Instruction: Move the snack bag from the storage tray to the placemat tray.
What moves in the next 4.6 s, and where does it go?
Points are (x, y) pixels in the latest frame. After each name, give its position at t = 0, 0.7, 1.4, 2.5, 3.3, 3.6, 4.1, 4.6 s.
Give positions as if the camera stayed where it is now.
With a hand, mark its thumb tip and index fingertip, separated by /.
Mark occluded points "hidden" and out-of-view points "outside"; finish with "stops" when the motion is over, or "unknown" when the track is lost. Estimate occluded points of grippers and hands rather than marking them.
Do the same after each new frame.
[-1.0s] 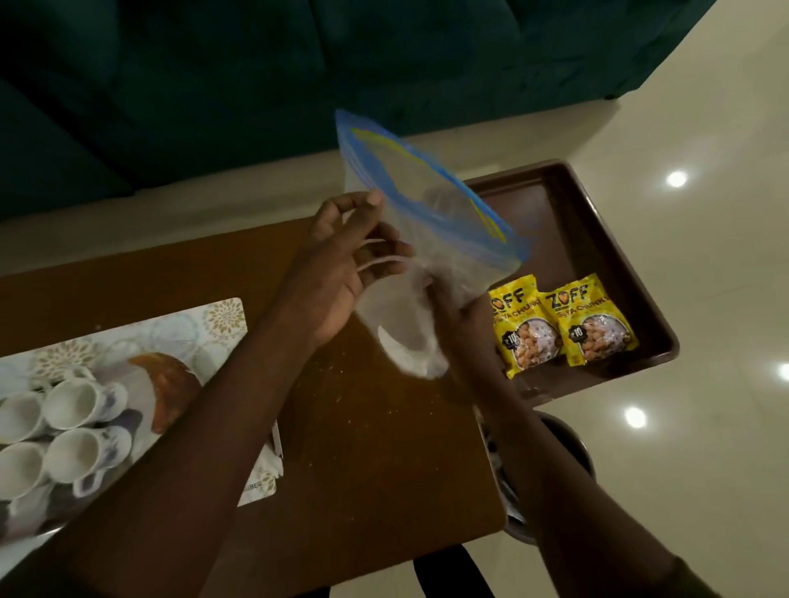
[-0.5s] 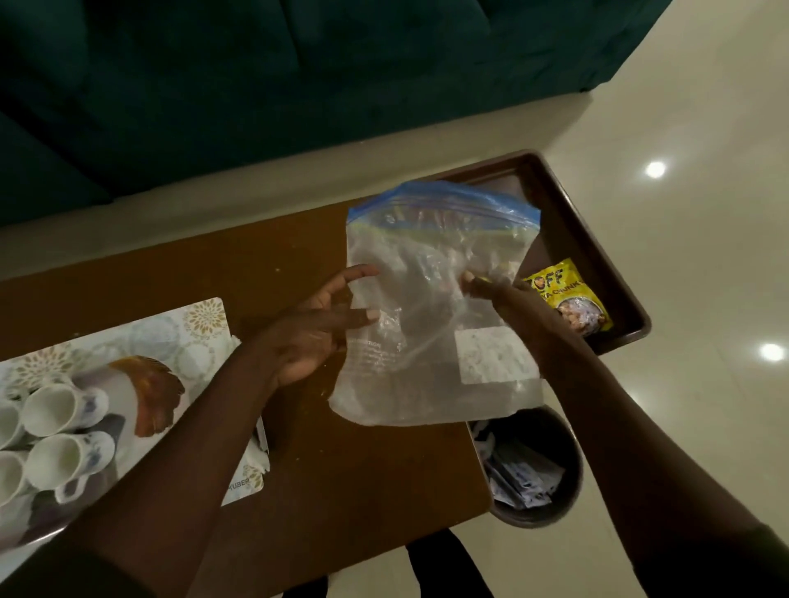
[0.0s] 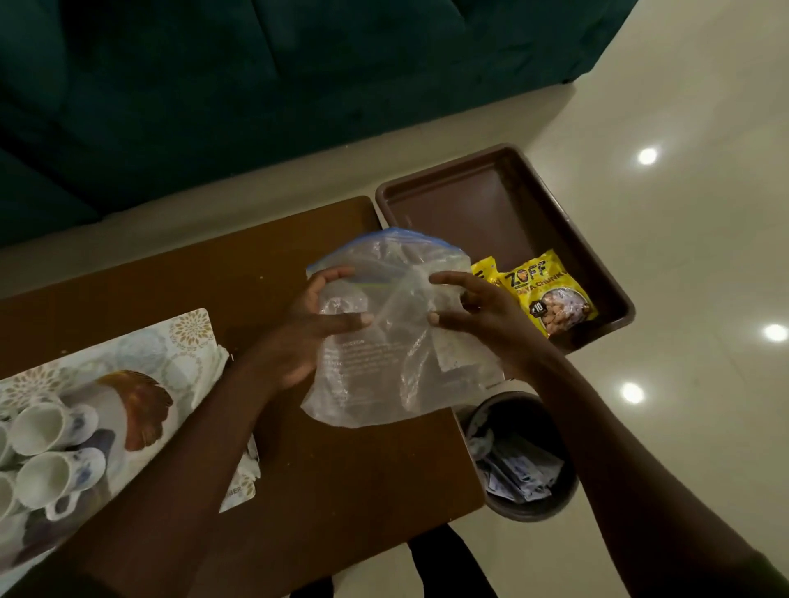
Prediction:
clear zip bag with blue seal: (397, 333) (408, 326) (439, 365) (503, 440) stops
yellow Zoff snack bag: (489, 279) (489, 279) (489, 279) (489, 279) (489, 279) (489, 279) (482, 302) (484, 297)
left hand: (371, 322)/(362, 275) (357, 311)/(346, 311) (453, 351)/(464, 359) (493, 401)/(496, 405) (423, 387)/(427, 388) (442, 348)/(433, 332) (504, 308)/(467, 302) (510, 300)/(468, 309)
right hand: (425, 318)/(430, 276) (466, 292)/(470, 295) (418, 402)/(453, 349) (564, 461)/(575, 446) (536, 370)/(535, 363) (545, 313)/(543, 304) (556, 295)/(575, 271) (550, 300)/(567, 285)

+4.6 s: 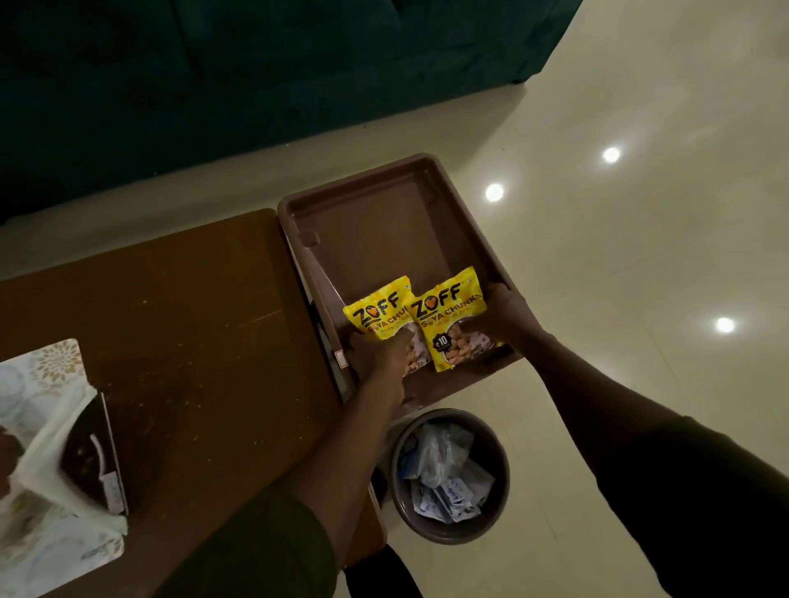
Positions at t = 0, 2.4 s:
yellow Zoff snack bag: (387, 323) outside
yellow Zoff snack bag: (454, 318) (12, 449)
left hand: (412, 327)/(374, 335) outside
right hand: (458, 325)/(480, 306) outside

